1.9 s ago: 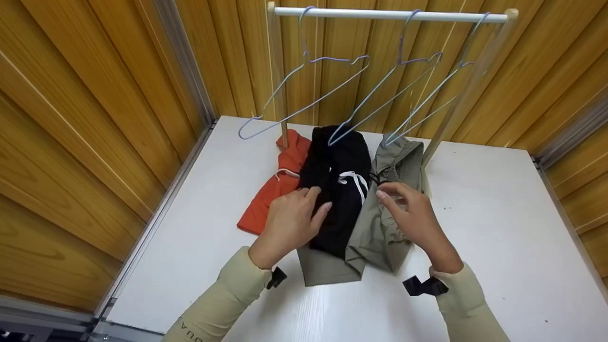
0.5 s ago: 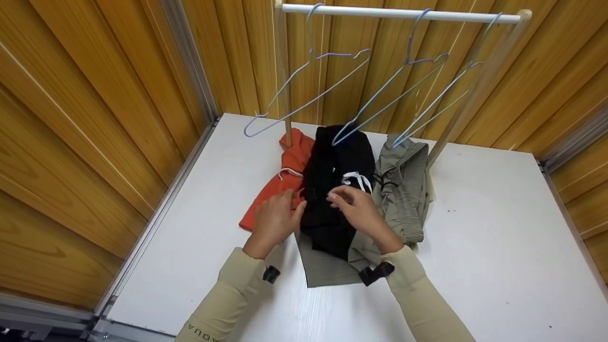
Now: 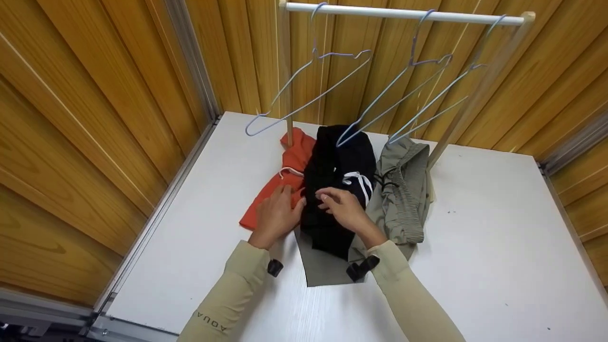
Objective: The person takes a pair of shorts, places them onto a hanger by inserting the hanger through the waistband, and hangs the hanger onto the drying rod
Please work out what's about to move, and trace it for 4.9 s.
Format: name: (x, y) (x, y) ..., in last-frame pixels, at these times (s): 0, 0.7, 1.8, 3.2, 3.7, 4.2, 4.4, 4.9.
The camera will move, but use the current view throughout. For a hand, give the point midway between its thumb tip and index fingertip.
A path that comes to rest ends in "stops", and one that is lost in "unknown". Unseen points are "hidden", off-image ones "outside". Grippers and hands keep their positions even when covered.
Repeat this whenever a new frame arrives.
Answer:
orange shorts: (284, 178) (284, 178) (284, 180) (285, 175) (291, 171) (300, 170) (302, 168) (318, 186)
left hand: (304, 200) (305, 194) (303, 199) (311, 188) (317, 188) stops
right hand: (324, 199) (317, 196) (313, 198) (325, 183) (328, 180) (326, 188) (327, 187) (332, 196)

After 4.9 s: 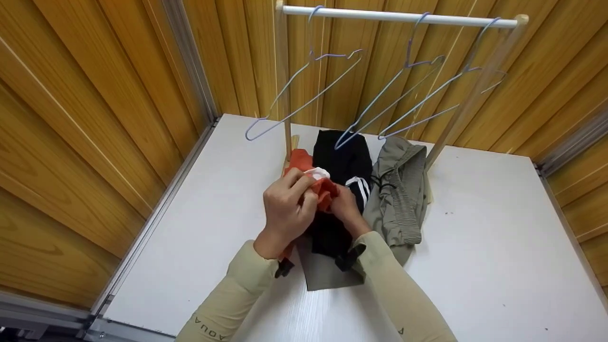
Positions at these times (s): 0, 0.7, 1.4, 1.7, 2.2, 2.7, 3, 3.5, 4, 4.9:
orange shorts: (315, 187) (319, 199) (325, 198) (335, 196) (348, 196) (351, 202) (351, 207) (350, 211) (349, 217) (347, 222)
left hand: (318, 187) (298, 180) (288, 173) (290, 170) (299, 163) (307, 168) (307, 174) (309, 182) (310, 189) (305, 178)
right hand: (330, 198) (377, 177) (398, 169) (410, 168) (435, 159) (432, 159) (426, 162) (417, 167) (407, 168) (396, 171)

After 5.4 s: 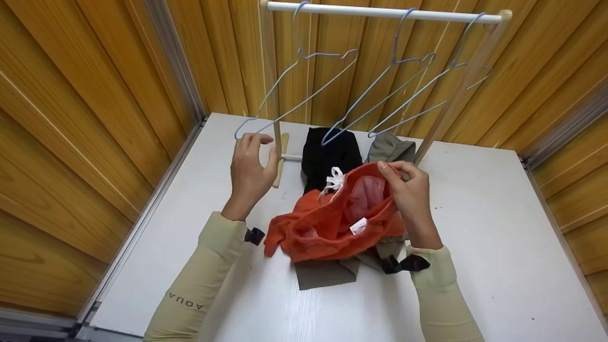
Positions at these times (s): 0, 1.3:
left hand: (278, 147) (260, 128)

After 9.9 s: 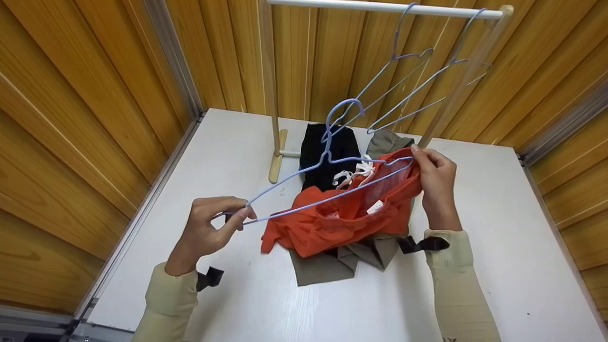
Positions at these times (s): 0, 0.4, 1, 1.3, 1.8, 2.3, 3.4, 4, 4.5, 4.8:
orange shorts: (346, 211) (341, 217) (339, 220) (340, 219) (340, 219) (338, 221) stops
blue wire hanger: (326, 162) (331, 164) (335, 165) (336, 165) (339, 165) (348, 173) (365, 173) (371, 170) stops
left hand: (255, 217) (259, 217) (265, 217) (267, 216) (271, 215) (277, 215) (285, 212) (301, 216) (316, 214) (320, 214)
right hand: (417, 152) (407, 154) (396, 167) (394, 172) (393, 176) (386, 178) (379, 178) (385, 174) stops

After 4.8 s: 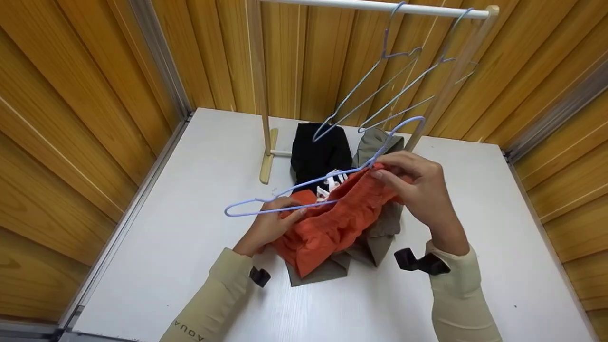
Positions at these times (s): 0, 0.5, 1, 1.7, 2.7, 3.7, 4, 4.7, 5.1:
orange shorts: (330, 223) (334, 220) (339, 215) (337, 213) (324, 210) (318, 210) (319, 214) (327, 221) (331, 224)
blue wire hanger: (366, 167) (373, 159) (384, 150) (394, 147) (387, 154) (372, 168) (367, 172) (352, 177) (348, 177)
left hand: (312, 213) (311, 224) (309, 240) (297, 225) (270, 194) (254, 186) (262, 191) (277, 194) (284, 193)
right hand: (379, 172) (386, 165) (395, 158) (402, 157) (398, 165) (385, 177) (380, 179) (364, 186) (360, 185)

